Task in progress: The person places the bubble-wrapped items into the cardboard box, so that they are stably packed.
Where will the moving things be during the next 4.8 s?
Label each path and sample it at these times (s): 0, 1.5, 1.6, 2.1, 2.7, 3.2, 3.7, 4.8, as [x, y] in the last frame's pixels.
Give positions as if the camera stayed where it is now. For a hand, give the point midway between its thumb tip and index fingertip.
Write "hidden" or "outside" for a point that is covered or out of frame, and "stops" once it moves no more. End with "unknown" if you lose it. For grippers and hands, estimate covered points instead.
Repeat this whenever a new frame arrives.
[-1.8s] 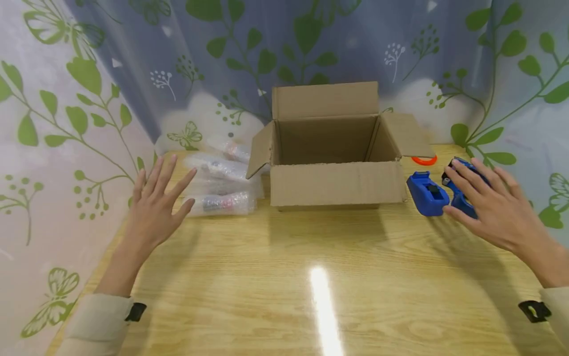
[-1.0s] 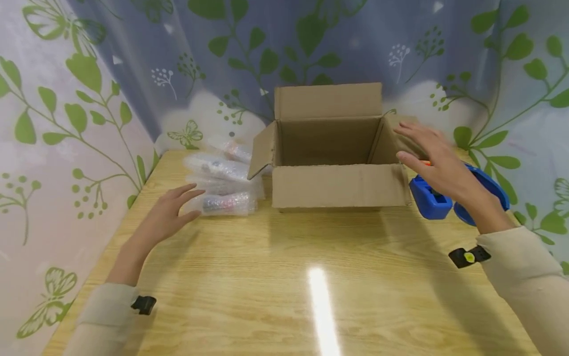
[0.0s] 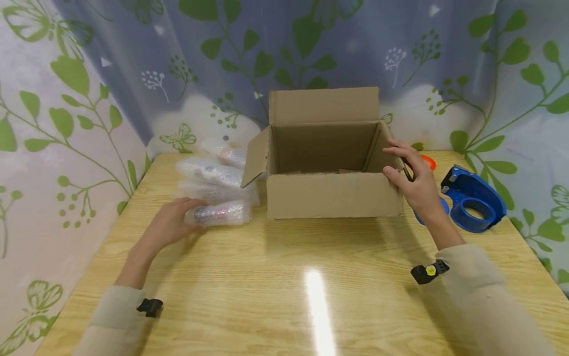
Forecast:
bubble-wrapped item with dark and pink label: [218, 214] [283, 138] [293, 136] [327, 141] [327, 162] hidden hidden hidden
left hand: [211, 213] [268, 146] [278, 144] [312, 145] [317, 160] [316, 160] [295, 138] [225, 154]

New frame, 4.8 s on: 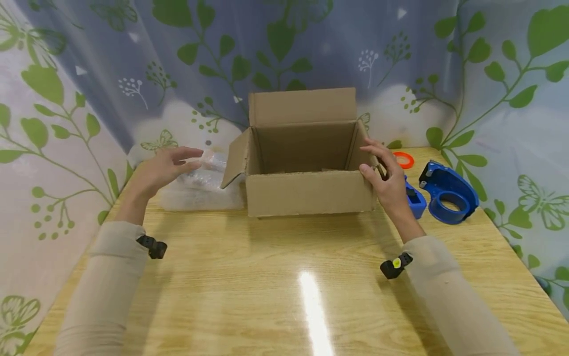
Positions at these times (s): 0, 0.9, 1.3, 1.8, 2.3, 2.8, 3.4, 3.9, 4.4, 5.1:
bubble-wrapped white item: [194, 179] [199, 186] [194, 183] [176, 171] [187, 142] [229, 129] [288, 128] [311, 138] [309, 153] [296, 167]
left hand: [206, 158] [199, 189] [194, 188] [179, 174] [186, 152] [223, 139] [277, 135] [300, 141] [300, 154] [298, 150]

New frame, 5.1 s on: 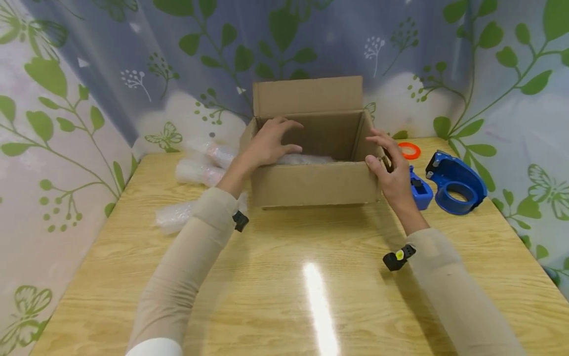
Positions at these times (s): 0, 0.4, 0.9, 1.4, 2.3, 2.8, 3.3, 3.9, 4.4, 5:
long bubble-wrapped white item: [178, 216] [178, 216] [178, 216] [178, 216] [178, 216] [178, 216] [206, 210] [207, 209] [197, 197] [179, 184]
left hand: [302, 142] [301, 138] [298, 128] [262, 129] [221, 173] [205, 194] [205, 206] [208, 209] [194, 199] [177, 187]

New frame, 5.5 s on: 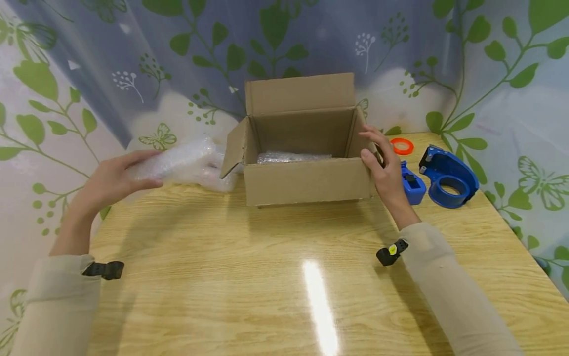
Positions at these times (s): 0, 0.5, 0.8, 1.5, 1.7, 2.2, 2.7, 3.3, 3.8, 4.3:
long bubble-wrapped white item: [171, 162] [200, 138] [230, 132] [291, 120] [305, 126] [320, 139] [318, 145] [316, 151] hidden hidden
left hand: [169, 167] [193, 145] [221, 138] [278, 127] [291, 130] [305, 142] [304, 147] [303, 151] [302, 150] [294, 140]

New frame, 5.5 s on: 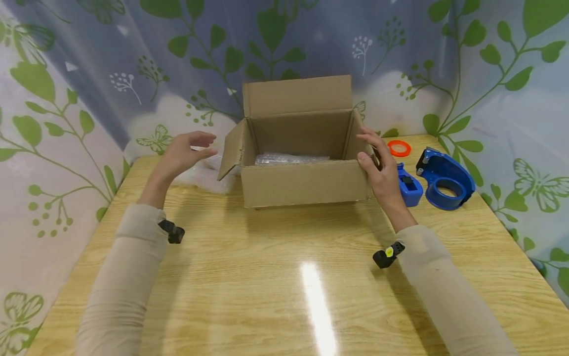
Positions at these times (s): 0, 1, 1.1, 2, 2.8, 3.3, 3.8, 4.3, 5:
bubble-wrapped pink item: [204, 178] [204, 178] [206, 179] [203, 190] [200, 190] [188, 172] [177, 148] [198, 123] [275, 108]
left hand: [220, 146] [205, 173] [205, 175] [205, 190] [202, 190] [188, 175] [177, 149] [193, 125] [263, 112]

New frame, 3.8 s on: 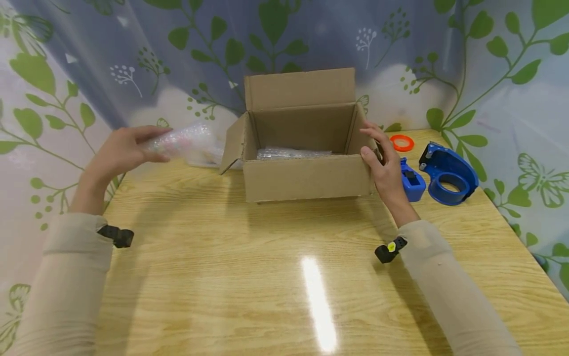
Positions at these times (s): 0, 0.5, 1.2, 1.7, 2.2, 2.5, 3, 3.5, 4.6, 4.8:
bubble-wrapped pink item: [179, 142] [200, 117] [277, 102] [307, 116] [309, 129] [308, 133] [297, 149] stops
left hand: [179, 143] [195, 119] [266, 106] [296, 120] [301, 133] [300, 136] [297, 133] [297, 128] [254, 109] [239, 111]

